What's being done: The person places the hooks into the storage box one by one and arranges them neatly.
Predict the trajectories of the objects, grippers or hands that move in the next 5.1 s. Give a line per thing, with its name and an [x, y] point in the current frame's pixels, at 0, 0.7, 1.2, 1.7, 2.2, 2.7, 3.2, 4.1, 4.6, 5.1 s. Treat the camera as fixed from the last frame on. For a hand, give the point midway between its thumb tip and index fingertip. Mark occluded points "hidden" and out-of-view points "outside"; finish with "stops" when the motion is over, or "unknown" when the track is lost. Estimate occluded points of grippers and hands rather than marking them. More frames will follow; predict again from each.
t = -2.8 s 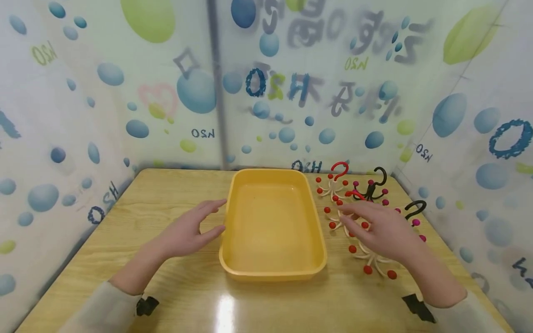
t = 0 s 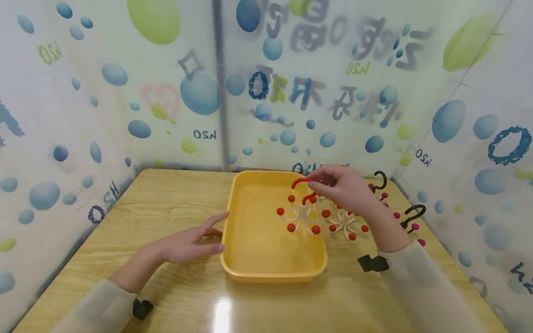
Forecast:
white multi-prong hook with red hanger and red tips: [303, 208] [261, 195] stops
right hand: [304, 186] [261, 175] [257, 174] [258, 175] [260, 170] [282, 167] [332, 181] [356, 203] stops

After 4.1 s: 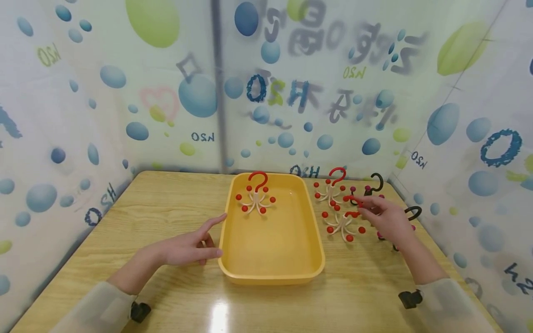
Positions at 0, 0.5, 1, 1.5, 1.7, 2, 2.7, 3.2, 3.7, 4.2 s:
white multi-prong hook with red hanger and red tips: [343, 221] [343, 222] [343, 220] [345, 218] [345, 214] [329, 199] [289, 192] [285, 195] stops
right hand: [353, 204] [352, 205] [352, 204] [355, 198] [354, 192] [338, 178] [290, 171] [287, 178] stops

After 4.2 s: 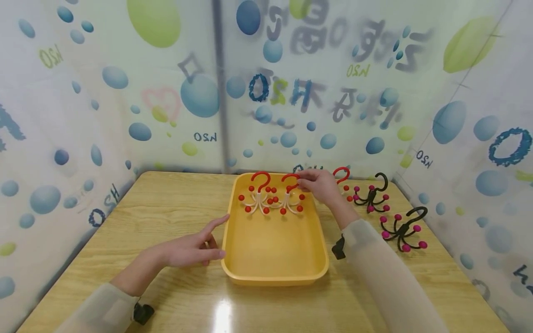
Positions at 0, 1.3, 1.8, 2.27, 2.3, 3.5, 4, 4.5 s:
black multi-prong hook with pink tips: [403, 228] [403, 228] [403, 228] [405, 230] [405, 230] [391, 225] [357, 214] [311, 214]
right hand: [292, 179] [395, 188] [421, 204] [420, 210] [421, 210] [403, 207] [368, 191] [317, 190]

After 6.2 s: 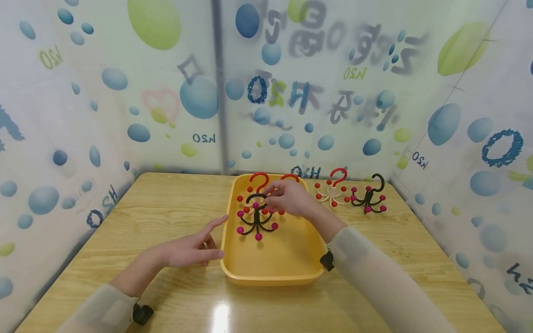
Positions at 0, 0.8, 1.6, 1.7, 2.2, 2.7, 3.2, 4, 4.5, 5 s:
black multi-prong hook with pink tips: [369, 196] [369, 196] [369, 196] [369, 196] [369, 196] [369, 196] [368, 195] [369, 199] [378, 210] [369, 218]
right hand: [259, 200] [271, 195] [330, 206] [337, 208] [365, 211] [379, 193] [375, 177] [379, 181] [387, 192] [381, 200]

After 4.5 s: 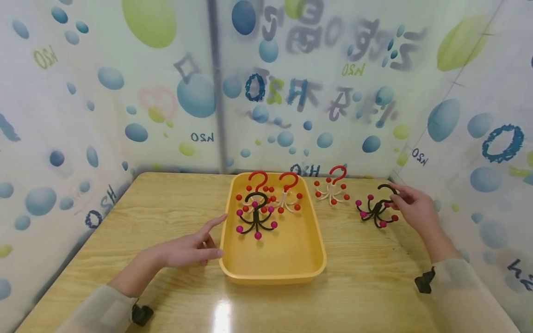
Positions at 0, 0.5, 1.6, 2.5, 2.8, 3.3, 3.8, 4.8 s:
black multi-prong hook with pink tips: [377, 208] [369, 216] [300, 212] [292, 209] [289, 213] [290, 217] stops
right hand: [387, 190] [380, 197] [307, 191] [292, 191] [290, 194] [291, 197] [296, 199] [309, 195]

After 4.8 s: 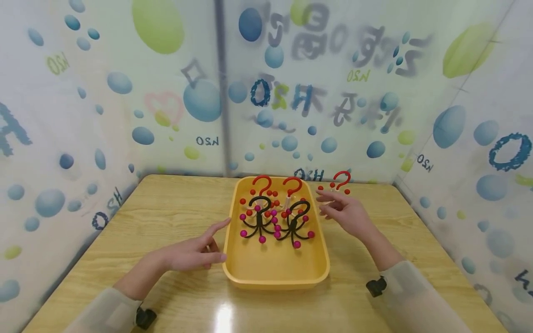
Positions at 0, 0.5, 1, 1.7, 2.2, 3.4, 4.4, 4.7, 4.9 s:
white multi-prong hook with red hanger and red tips: [335, 191] [335, 191] [335, 191] [333, 193] [335, 195] [331, 236] [284, 239] [281, 241] [279, 243]
right hand: [313, 200] [330, 196] [346, 176] [341, 176] [343, 178] [349, 211] [288, 220] [283, 221] [283, 225]

